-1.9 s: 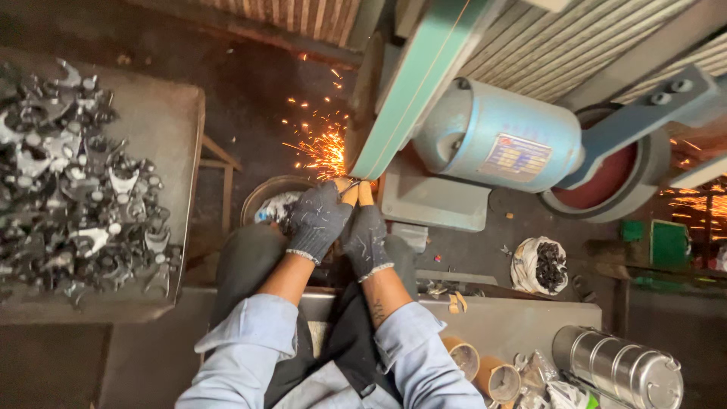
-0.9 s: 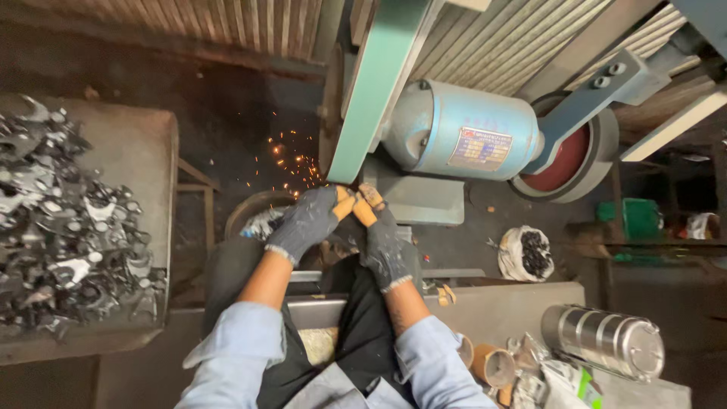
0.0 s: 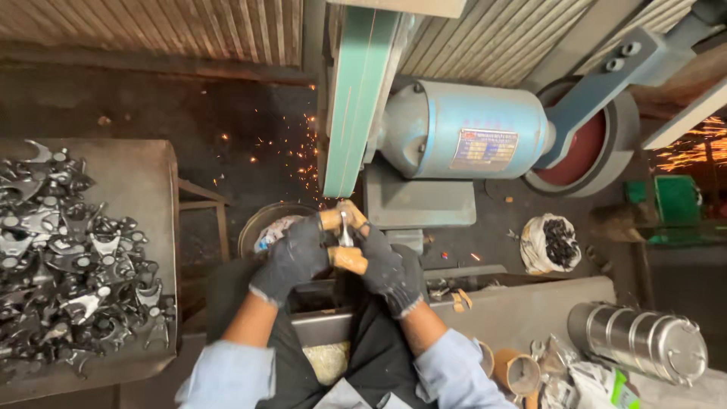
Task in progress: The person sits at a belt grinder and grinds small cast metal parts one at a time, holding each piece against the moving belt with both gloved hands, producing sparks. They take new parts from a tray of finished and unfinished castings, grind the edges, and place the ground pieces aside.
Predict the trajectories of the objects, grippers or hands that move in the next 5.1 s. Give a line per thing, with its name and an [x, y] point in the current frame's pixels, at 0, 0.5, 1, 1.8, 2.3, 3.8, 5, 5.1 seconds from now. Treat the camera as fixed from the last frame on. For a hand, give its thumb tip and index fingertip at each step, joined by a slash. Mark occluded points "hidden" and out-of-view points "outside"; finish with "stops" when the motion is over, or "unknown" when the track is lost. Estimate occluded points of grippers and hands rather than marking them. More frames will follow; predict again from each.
small forked metal casting: [344, 227] [348, 228] [345, 227] [363, 208] [354, 216] hidden hidden hidden
small forked metal casting: hidden hidden hidden hidden hidden [350, 199] [330, 203] [320, 203]
left hand: [351, 259]/[355, 238] [351, 257]/[361, 242] [341, 218]/[350, 225] [357, 235]/[361, 241] [251, 203]/[243, 195] [350, 211]/[347, 206] [327, 223]/[320, 220] [317, 226]/[307, 215]
right hand: [338, 254]/[338, 215] [347, 257]/[341, 240] [368, 225]/[357, 230] [371, 212]/[363, 214] [369, 215]/[367, 201] [363, 205]/[359, 202] [336, 204]/[331, 204] [321, 215]/[319, 209]

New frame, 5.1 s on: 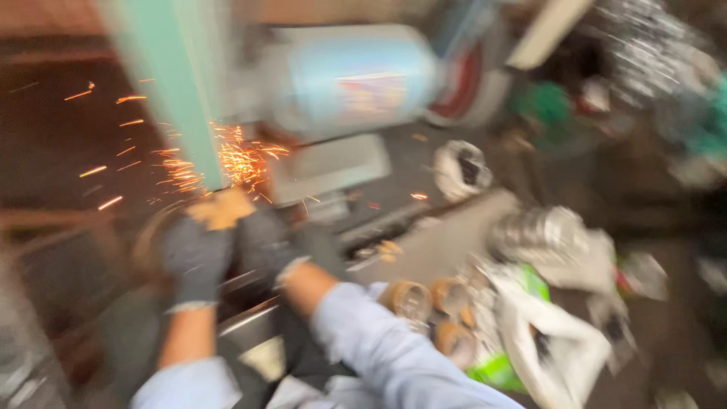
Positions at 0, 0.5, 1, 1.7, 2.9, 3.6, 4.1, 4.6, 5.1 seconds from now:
small forked metal casting: [216, 193] [211, 187] [257, 182] [211, 203] [226, 189] [230, 183] [259, 169] hidden hidden
left hand: [222, 219]/[207, 209] [207, 211]/[205, 205] [255, 202]/[248, 200] [218, 206]/[239, 200] [233, 206]/[245, 201] [232, 207]/[235, 200] [268, 174]/[281, 173] outside [241, 255]/[230, 253]
right hand: [218, 208]/[215, 200] [224, 202]/[215, 194] [269, 188]/[259, 184] [221, 225]/[228, 206] [225, 216]/[216, 204] [240, 189]/[234, 188] [273, 155]/[260, 158] [220, 303]/[217, 288] [255, 229]/[243, 238]

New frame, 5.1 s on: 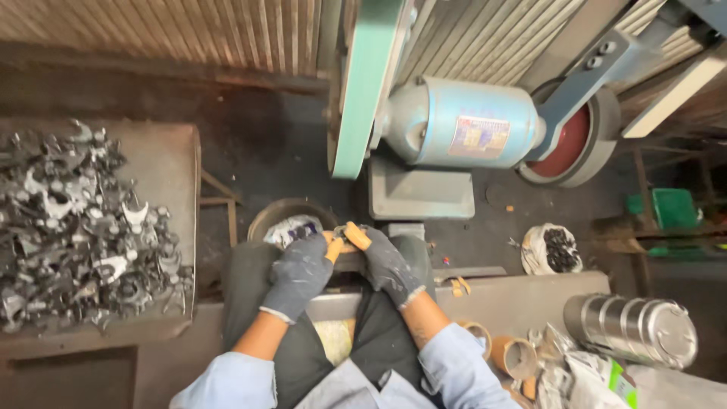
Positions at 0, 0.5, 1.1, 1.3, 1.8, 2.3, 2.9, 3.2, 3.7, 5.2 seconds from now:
small forked metal casting: [341, 235] [335, 195] [363, 191] [353, 212] [349, 190] [346, 200] [360, 191] [353, 204] [348, 201] [350, 208]
left hand: [332, 246]/[324, 243] [337, 208]/[337, 194] [347, 208]/[344, 198] [347, 232]/[336, 212] [342, 209]/[340, 203] [348, 209]/[348, 198] [351, 201]/[347, 197] [346, 228]/[350, 201] [350, 195]/[359, 199] [356, 243]/[354, 210]
right hand: [351, 227]/[338, 233] [338, 202]/[339, 203] [374, 190]/[366, 191] [352, 215]/[359, 194] [348, 192]/[348, 194] [352, 201]/[343, 196] [367, 195]/[358, 195] [355, 212]/[357, 197] [341, 218]/[337, 197] [344, 234]/[336, 217]

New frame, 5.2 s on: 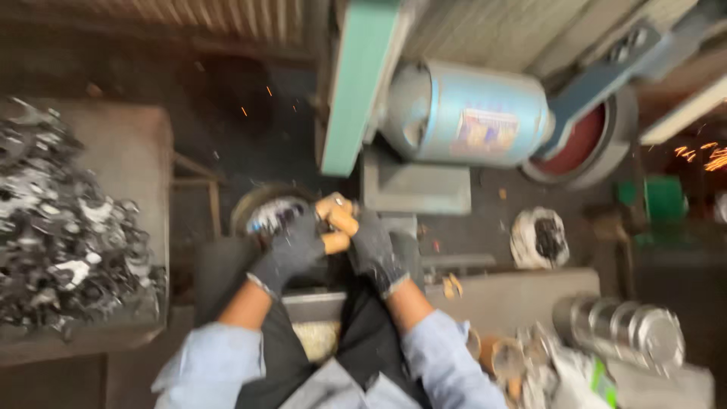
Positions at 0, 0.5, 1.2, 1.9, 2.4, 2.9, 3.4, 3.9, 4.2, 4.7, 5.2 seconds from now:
small forked metal casting: [340, 203] [336, 185] [351, 208] hidden hidden hidden hidden hidden hidden hidden hidden
small forked metal casting: hidden hidden hidden [319, 232] [320, 189] [354, 178] [330, 181] [335, 180] [339, 189] [349, 183] [350, 205]
left hand: [345, 241]/[344, 205] [333, 212]/[336, 213] [259, 192]/[251, 172] [315, 245]/[311, 232] [318, 204]/[324, 194] [343, 192]/[342, 180] [330, 204]/[328, 195] [327, 201]/[324, 191] [329, 199]/[325, 182] [340, 198]/[334, 192] [352, 233]/[356, 216]
right hand: [332, 231]/[324, 213] [347, 185]/[340, 184] [377, 207]/[377, 189] [338, 230]/[320, 225] [329, 190]/[327, 186] [361, 179]/[357, 172] [334, 189]/[333, 184] [348, 178]/[329, 179] [349, 191]/[344, 182] [361, 189]/[352, 186] [343, 225]/[340, 204]

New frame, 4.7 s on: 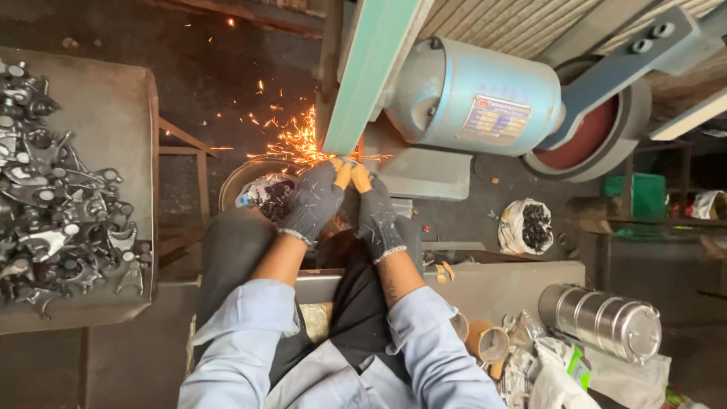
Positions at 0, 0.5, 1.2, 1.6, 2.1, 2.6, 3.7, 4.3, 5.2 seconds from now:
small forked metal casting: [346, 161] [347, 185] [332, 211] [333, 166] [335, 180] [339, 175] [363, 151] hidden hidden
left hand: [336, 176]/[330, 169] [349, 214]/[353, 197] [350, 229]/[338, 182] [334, 167]/[342, 170] [338, 220]/[339, 192] [329, 205]/[324, 191] [374, 162]/[378, 164] [76, 142]/[82, 138] [321, 171]/[310, 172]
right hand: [359, 169]/[349, 165] [339, 205]/[337, 183] [341, 213]/[328, 201] [321, 189]/[319, 174] [332, 193]/[325, 187] [338, 187]/[331, 179] [371, 138]/[363, 140] [287, 251]/[292, 225] [305, 196]/[314, 166]

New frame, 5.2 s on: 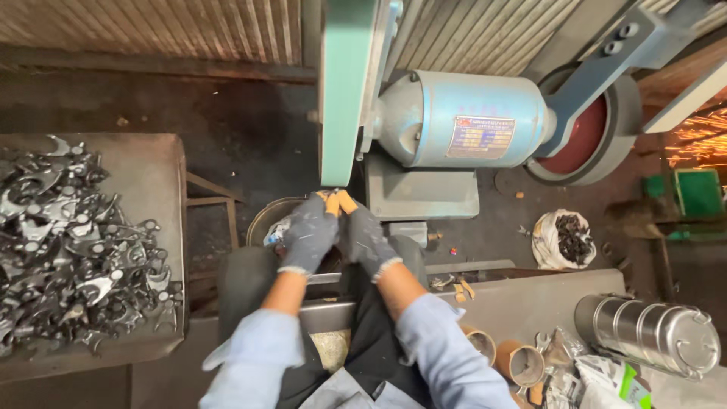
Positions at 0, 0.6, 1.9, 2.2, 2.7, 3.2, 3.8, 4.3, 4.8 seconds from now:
small forked metal casting: [333, 192] [345, 190] [342, 194] [342, 190] [365, 195] [344, 203] [344, 223] [342, 201] [342, 214]
left hand: [331, 204]/[322, 206] [344, 194]/[346, 188] [340, 205]/[332, 197] [331, 202]/[334, 191] [350, 211]/[353, 199] [353, 224]/[358, 209] [349, 248]/[327, 199] [342, 194]/[351, 199] [352, 249]/[340, 202]
right hand: [318, 229]/[325, 200] [353, 197]/[351, 195] [352, 192]/[334, 188] [345, 196]/[341, 192] [369, 204]/[365, 191] [340, 230]/[338, 206] [335, 252]/[338, 220] [328, 221]/[331, 221] [340, 224]/[336, 218]

